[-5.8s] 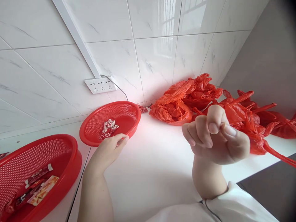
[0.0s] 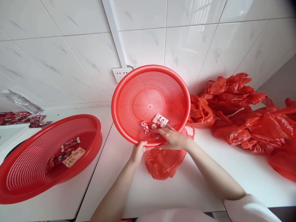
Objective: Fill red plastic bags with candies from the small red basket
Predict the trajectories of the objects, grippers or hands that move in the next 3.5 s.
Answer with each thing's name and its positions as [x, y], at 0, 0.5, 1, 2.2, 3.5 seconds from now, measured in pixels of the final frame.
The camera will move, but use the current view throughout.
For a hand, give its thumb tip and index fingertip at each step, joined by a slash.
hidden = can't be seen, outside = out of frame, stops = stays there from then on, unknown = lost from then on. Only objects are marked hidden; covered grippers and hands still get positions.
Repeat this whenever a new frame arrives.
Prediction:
small red basket: [151, 105] [144, 104] [147, 103] [163, 106] [149, 102]
red candy packet with white dots: [145, 127] [145, 127] [145, 127] [152, 133] [172, 148]
dark red and black candy packet: hidden [171, 138] [179, 149] stops
left hand: [148, 141]/[152, 135] [145, 139]/[149, 133] [146, 140]/[148, 134] [155, 146]/[158, 140] [148, 141]/[150, 136]
right hand: [160, 147]/[153, 133] [164, 133]/[158, 128] [162, 132]/[157, 133] [153, 144]/[148, 131] [162, 133]/[159, 128]

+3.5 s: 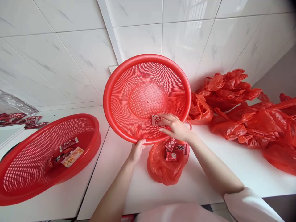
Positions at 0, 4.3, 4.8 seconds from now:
small red basket: [147, 99] [126, 111] [126, 111]
white candy packet with red print: [159, 120] [170, 153] [170, 153]
left hand: [146, 139]/[149, 134] [107, 135]/[96, 131] [114, 136]/[107, 129]

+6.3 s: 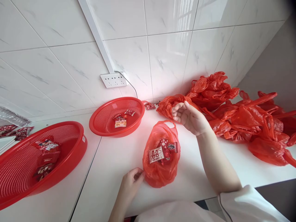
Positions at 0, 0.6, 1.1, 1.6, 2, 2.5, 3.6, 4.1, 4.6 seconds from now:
red plastic bag: [161, 157] [159, 153] [155, 148] [155, 148] [156, 150] [142, 139] [144, 147] [144, 145] [147, 151]
left hand: [145, 172]/[146, 178] [145, 169]/[143, 183] [125, 156]/[127, 156] [140, 157]/[131, 149] [139, 159]/[138, 158] [111, 133]/[107, 120] [137, 119]/[152, 132] [137, 120]/[152, 131] [160, 133]/[154, 141]
right hand: [184, 101]/[177, 110] [178, 114]/[182, 110] [178, 113]/[180, 106] [182, 107]/[179, 109] [180, 132]/[185, 133] [178, 101]/[179, 105] [154, 114]/[159, 126] [154, 122]/[146, 115] [151, 114]/[143, 117]

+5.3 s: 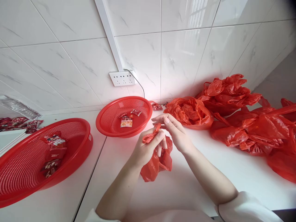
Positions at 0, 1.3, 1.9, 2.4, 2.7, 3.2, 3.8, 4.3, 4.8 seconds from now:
red plastic bag: [157, 157] [147, 156] [151, 157] [147, 163] [145, 161] [176, 161] [176, 162] [161, 154] [158, 144]
left hand: [165, 131]/[162, 144] [142, 119]/[153, 119] [183, 155]/[169, 155] [151, 127]/[147, 144] [158, 144]/[149, 158] [174, 149]/[184, 136] [171, 158]/[197, 152] [157, 135]/[169, 126] [126, 133]/[133, 127]
right hand: [165, 119]/[156, 121] [170, 142]/[163, 145] [177, 130]/[182, 138] [152, 137]/[144, 138] [160, 128]/[150, 132] [168, 115]/[164, 120] [170, 115]/[162, 124] [162, 127]/[160, 129] [193, 111]/[183, 122]

